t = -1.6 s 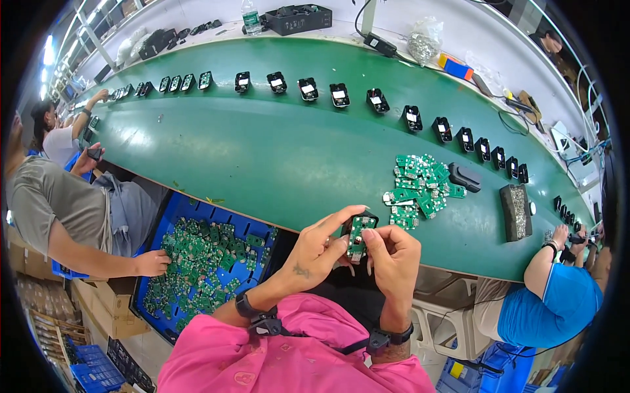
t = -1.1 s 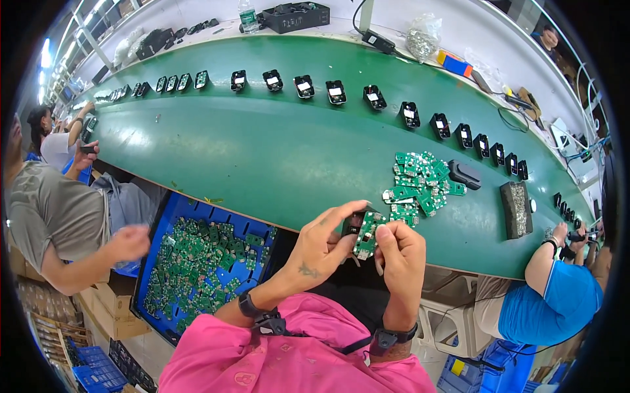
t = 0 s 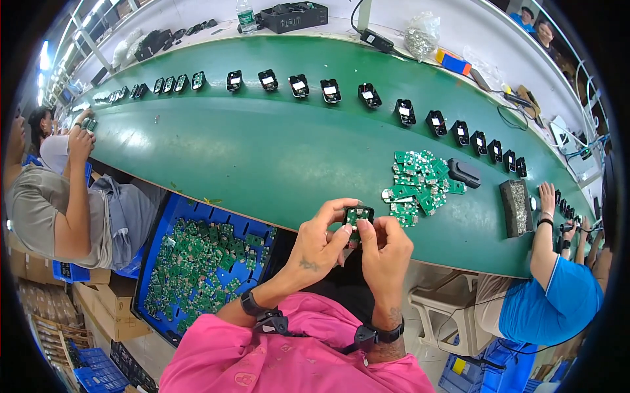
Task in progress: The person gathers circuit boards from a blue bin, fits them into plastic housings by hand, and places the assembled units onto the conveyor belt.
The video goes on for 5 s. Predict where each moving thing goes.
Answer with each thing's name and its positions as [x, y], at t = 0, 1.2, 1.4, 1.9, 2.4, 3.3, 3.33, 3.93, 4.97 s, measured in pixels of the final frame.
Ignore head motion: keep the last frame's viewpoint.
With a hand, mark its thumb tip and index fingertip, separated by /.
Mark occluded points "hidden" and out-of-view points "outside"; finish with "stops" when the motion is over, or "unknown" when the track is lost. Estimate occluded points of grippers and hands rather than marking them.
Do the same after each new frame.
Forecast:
black plastic housing: [358, 220] [286, 170] [230, 132] [220, 86] [217, 86] [204, 87] stops
green circuit board: [357, 222] [286, 170] [230, 131] [220, 85] [216, 86] [203, 86] stops
black plastic housing: [234, 81] [234, 81] [234, 81] [234, 81] [211, 83] [330, 207] [330, 207] [330, 207] [335, 203]
green circuit board: hidden hidden hidden hidden [381, 217] [372, 240] [362, 246] [344, 225] [331, 216]
left hand: [348, 229]/[353, 204] [282, 161]/[288, 158] [229, 126]/[236, 130] [215, 82]/[213, 86] [202, 94]/[202, 74] [325, 254]/[319, 221] [330, 261]/[327, 231] [320, 225]/[322, 236] [324, 221]/[331, 190]
right hand: [365, 221]/[370, 223] [344, 205]/[351, 198] [339, 210]/[347, 206] [340, 223]/[346, 219] [311, 221]/[314, 220] [379, 246]/[388, 238] [371, 252]/[377, 243] [361, 221]/[357, 233] [344, 214]/[347, 222]

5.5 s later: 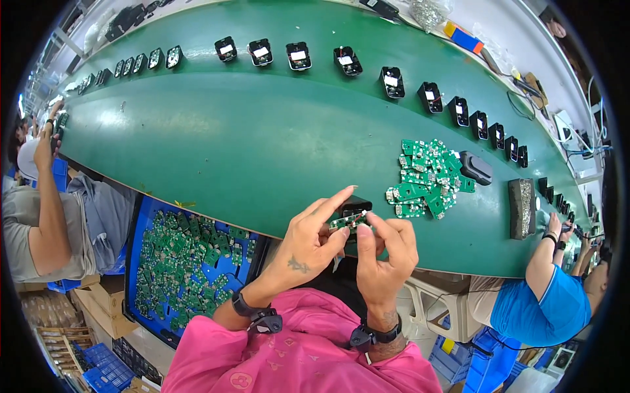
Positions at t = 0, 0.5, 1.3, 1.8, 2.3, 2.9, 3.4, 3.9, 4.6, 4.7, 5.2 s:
black plastic housing: [354, 210] [361, 216] [364, 211] [370, 211] [370, 218] [364, 216] [373, 219] [371, 231] [374, 231] [372, 234] [372, 227]
green circuit board: [348, 221] [357, 228] [360, 229] [367, 229] [367, 237] [368, 236] [369, 235] [382, 239] [369, 246] [370, 242] [371, 227]
left hand: [344, 233]/[350, 188] [351, 237]/[360, 189] [348, 236]/[354, 186] [355, 235]/[366, 186] [346, 242]/[373, 202] [347, 242]/[367, 201] [363, 251]/[371, 199] [365, 251]/[377, 210] [348, 248]/[373, 211] [351, 249]/[372, 214] [359, 230]/[363, 207]
right hand: [363, 228]/[370, 215] [357, 236]/[362, 233] [366, 241]/[369, 241] [372, 239]/[373, 239] [371, 244]/[372, 242] [365, 241]/[366, 237] [384, 235]/[387, 238] [395, 235]/[389, 250] [375, 236]/[381, 249] [373, 235]/[380, 247] [373, 228]/[377, 208]

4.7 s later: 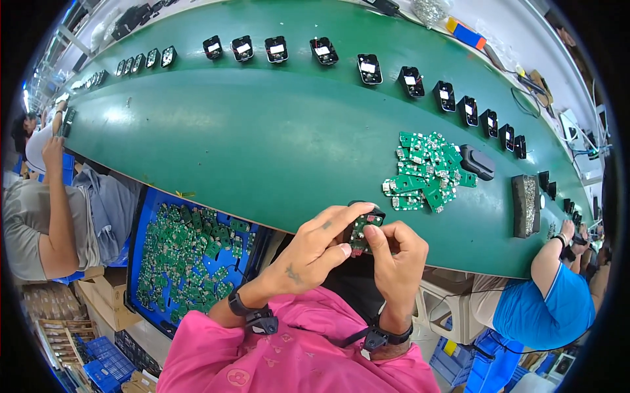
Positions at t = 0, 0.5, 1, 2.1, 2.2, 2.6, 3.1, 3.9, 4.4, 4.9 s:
black plastic housing: [365, 224] [366, 218] [259, 125] [178, 57] stops
green circuit board: [364, 233] [365, 218] [259, 125] [178, 56] [174, 53] stops
black plastic housing: [212, 47] [212, 47] [212, 47] [200, 50] [218, 64] [312, 176] [325, 178] stops
green circuit board: hidden hidden hidden [399, 186] [399, 186] [399, 186] [369, 192] [311, 206] stops
left hand: [345, 240]/[366, 205] [353, 221]/[358, 198] [249, 122]/[254, 112] [203, 63]/[196, 40] [220, 83]/[217, 55] [309, 208]/[321, 156] [316, 223]/[301, 181] [266, 217]/[274, 210] [266, 210]/[276, 206] [270, 211]/[280, 207]
right hand: [368, 226]/[375, 240] [368, 220]/[373, 200] [349, 211]/[358, 192] [410, 213]/[415, 193] [415, 209]/[415, 187] [421, 197]/[418, 176] [435, 193]/[435, 183] [332, 216]/[337, 218] stops

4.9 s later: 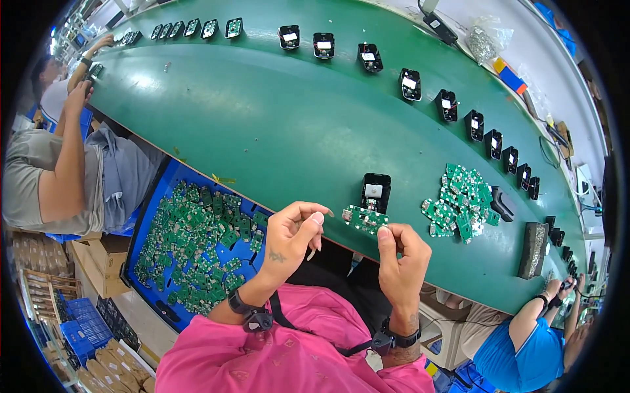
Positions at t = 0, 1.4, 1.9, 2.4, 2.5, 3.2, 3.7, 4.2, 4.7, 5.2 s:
black plastic housing: [375, 194] [384, 191] [388, 207] [395, 216] [394, 216] [398, 217] [401, 224] [399, 221] [395, 233] [392, 240]
green circuit board: [365, 219] [378, 197] [373, 216] [381, 231] [381, 232] [395, 235] [395, 240] [394, 241] [394, 245] [395, 248]
left hand: [317, 216]/[326, 213] [373, 205]/[380, 175] [377, 219]/[387, 184] [381, 237]/[392, 194] [381, 240]/[390, 197] [376, 239]/[396, 193] [376, 243]/[403, 198] [372, 241]/[405, 208] [387, 260]/[397, 209] [392, 265]/[402, 210]
right hand: [383, 230]/[385, 233] [396, 205]/[395, 206] [383, 210]/[386, 208] [392, 225]/[394, 223] [393, 226]/[393, 225] [394, 247]/[399, 245] [396, 248]/[400, 249] [394, 245]/[395, 243] [416, 241]/[413, 249] [410, 246]/[406, 249]

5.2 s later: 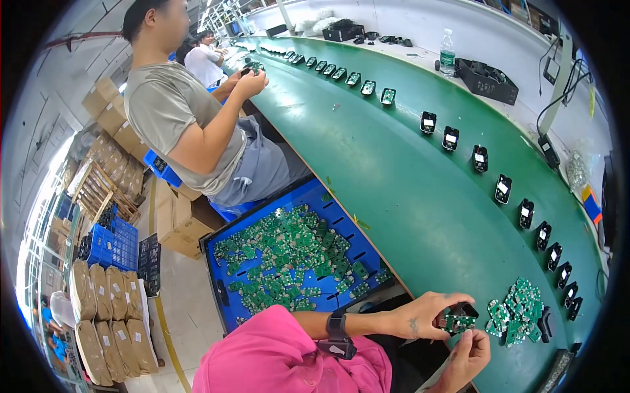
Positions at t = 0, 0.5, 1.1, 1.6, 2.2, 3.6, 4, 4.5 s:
black plastic housing: [460, 315] [452, 322] [449, 320] [444, 317] [453, 309] [391, 101] stops
green circuit board: [460, 322] [449, 335] [442, 328] [443, 318] [454, 308] [392, 100] stops
black plastic housing: [428, 122] [428, 122] [428, 122] [428, 122] [428, 122] [443, 197] [457, 281] [460, 278]
green circuit board: hidden hidden [497, 309] [497, 309] [497, 309] [497, 309] [494, 311] [483, 308]
left hand: [448, 339]/[474, 299] [444, 338]/[474, 307] [429, 324]/[460, 306] [446, 311]/[457, 296] [449, 302]/[462, 285] [428, 214]/[447, 178] [444, 293]/[459, 257] [451, 276]/[457, 270]
right hand: [467, 330]/[463, 332] [458, 336]/[453, 343] [455, 328]/[452, 334] [452, 319]/[457, 318] [459, 308]/[471, 294] [486, 326]/[499, 324] [487, 322]/[496, 327] [482, 318]/[487, 321]

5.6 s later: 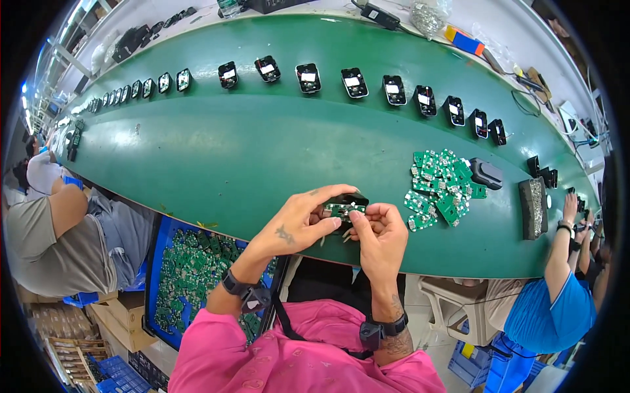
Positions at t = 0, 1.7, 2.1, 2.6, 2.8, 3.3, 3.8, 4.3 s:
black plastic housing: [349, 203] [368, 212] [370, 214] [368, 218] [367, 218] [374, 222] [382, 240] [379, 228]
green circuit board: [343, 211] [369, 231] [370, 233] [372, 233] [369, 233] [376, 242] [387, 252] [377, 251]
left hand: [335, 222]/[351, 192] [357, 239]/[360, 197] [359, 241]/[375, 200] [356, 245]/[377, 207] [357, 244]/[371, 204] [370, 254]/[368, 204] [380, 256]/[394, 219] [356, 249]/[380, 220]
right hand: [354, 212]/[365, 210] [376, 239]/[379, 239] [381, 244]/[382, 241] [378, 242]/[379, 241] [377, 241]/[380, 237] [386, 244]/[384, 255] [402, 242]/[403, 260] [386, 237]/[388, 250]

